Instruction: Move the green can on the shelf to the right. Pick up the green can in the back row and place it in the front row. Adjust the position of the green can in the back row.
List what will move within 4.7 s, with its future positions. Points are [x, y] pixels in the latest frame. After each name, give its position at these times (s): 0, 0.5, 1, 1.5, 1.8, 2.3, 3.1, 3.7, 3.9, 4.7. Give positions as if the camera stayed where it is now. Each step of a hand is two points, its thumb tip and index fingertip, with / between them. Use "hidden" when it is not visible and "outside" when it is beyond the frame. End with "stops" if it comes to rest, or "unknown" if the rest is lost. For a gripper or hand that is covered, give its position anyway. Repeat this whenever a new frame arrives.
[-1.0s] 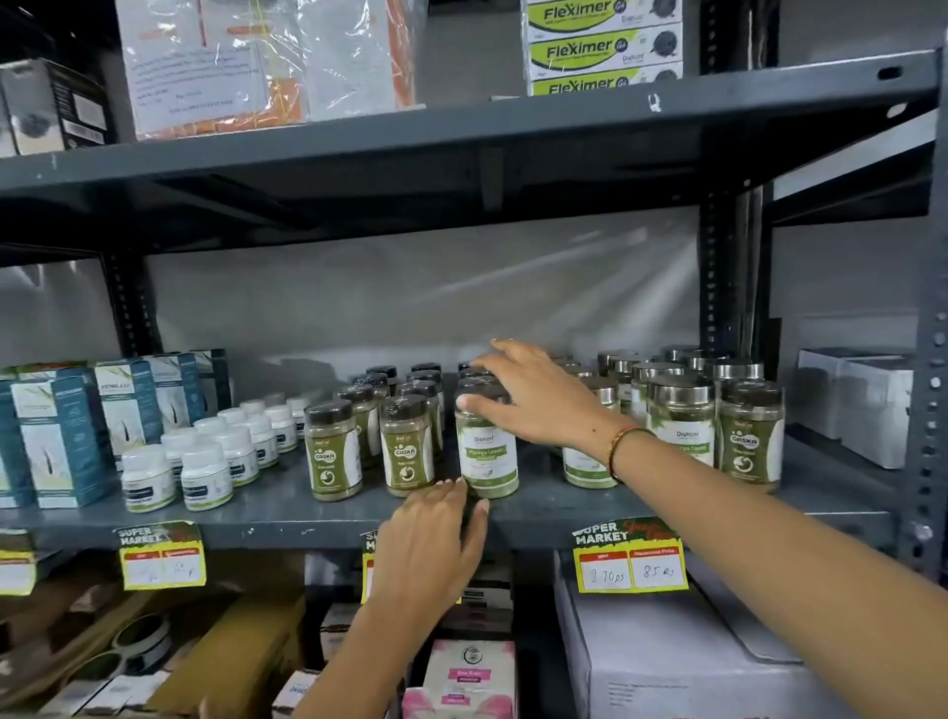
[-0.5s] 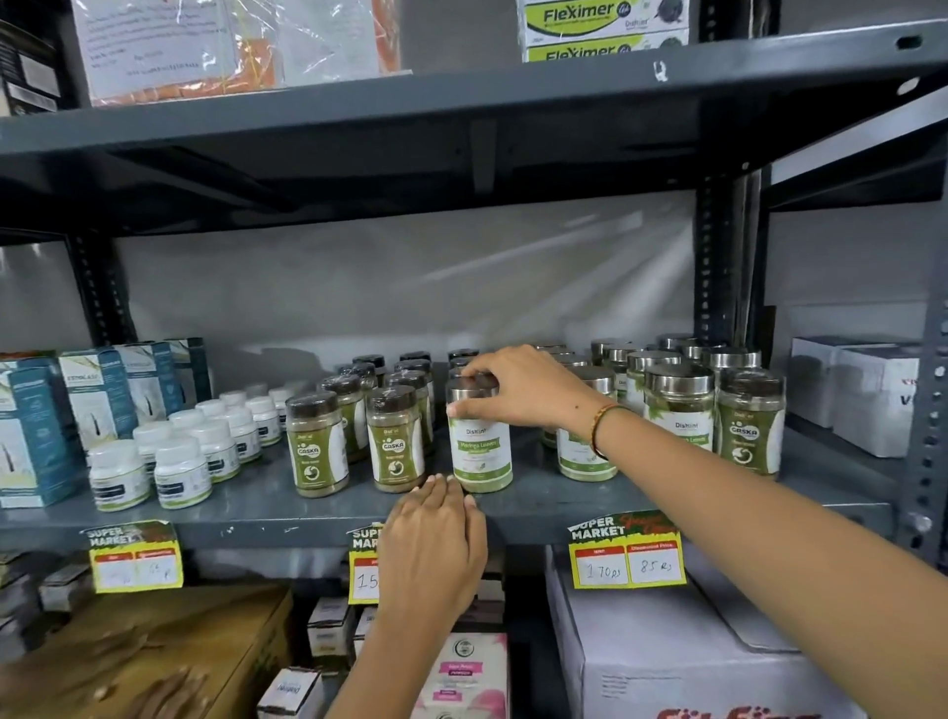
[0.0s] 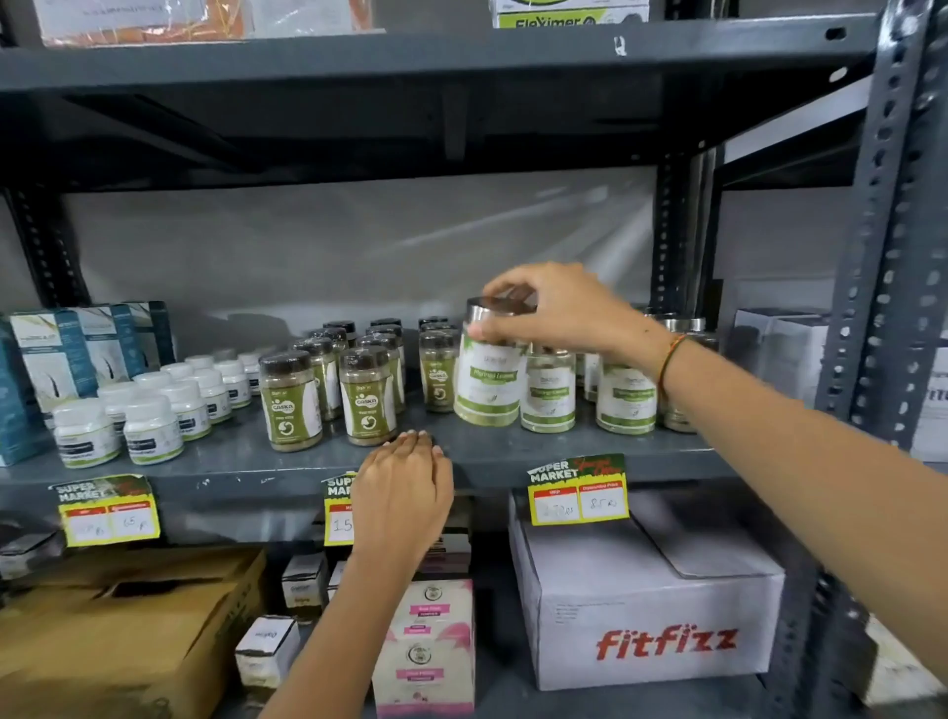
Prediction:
silver-lidded jar with white and green label: [492, 366] [746, 383] [763, 387] [756, 380] stops
dark-lidded jar with olive green label: [684, 391] [684, 391] [684, 391] [684, 391] [691, 381] [690, 356] [483, 330] [448, 391] stops
right hand: [465, 324]/[479, 295] [703, 335]/[718, 320] [716, 353]/[755, 335] [709, 350]/[758, 314] [676, 370]/[679, 309] [663, 351]/[671, 310] [468, 324]/[463, 275] [431, 380]/[419, 339] [428, 381]/[416, 336] [617, 317]/[624, 284]

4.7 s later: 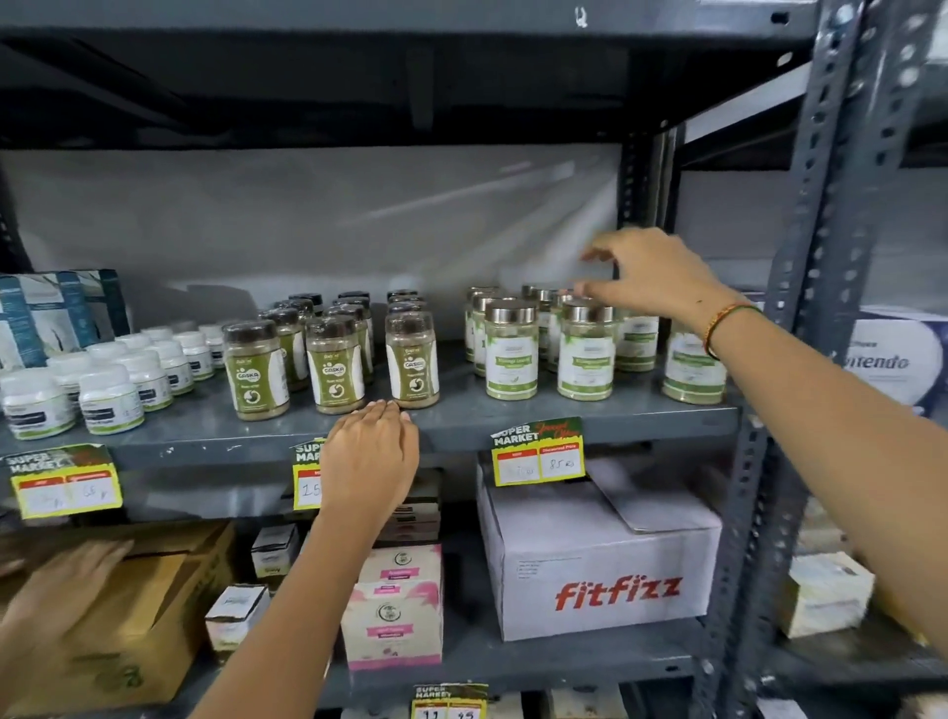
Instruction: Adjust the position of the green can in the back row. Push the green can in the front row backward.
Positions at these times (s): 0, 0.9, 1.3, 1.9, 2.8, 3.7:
silver-lidded jar with white and green label: [695, 359] [672, 347] [668, 349] stops
left hand: [401, 425]/[392, 435] [403, 423]/[391, 425] [402, 422]/[392, 427] [404, 425]/[391, 429] [403, 422]/[393, 428] [403, 416]/[393, 409]
right hand: [575, 287]/[582, 257] [644, 335]/[648, 299] [647, 336]/[642, 297] [591, 303]/[603, 270] [565, 325]/[575, 275] [396, 363]/[396, 306]

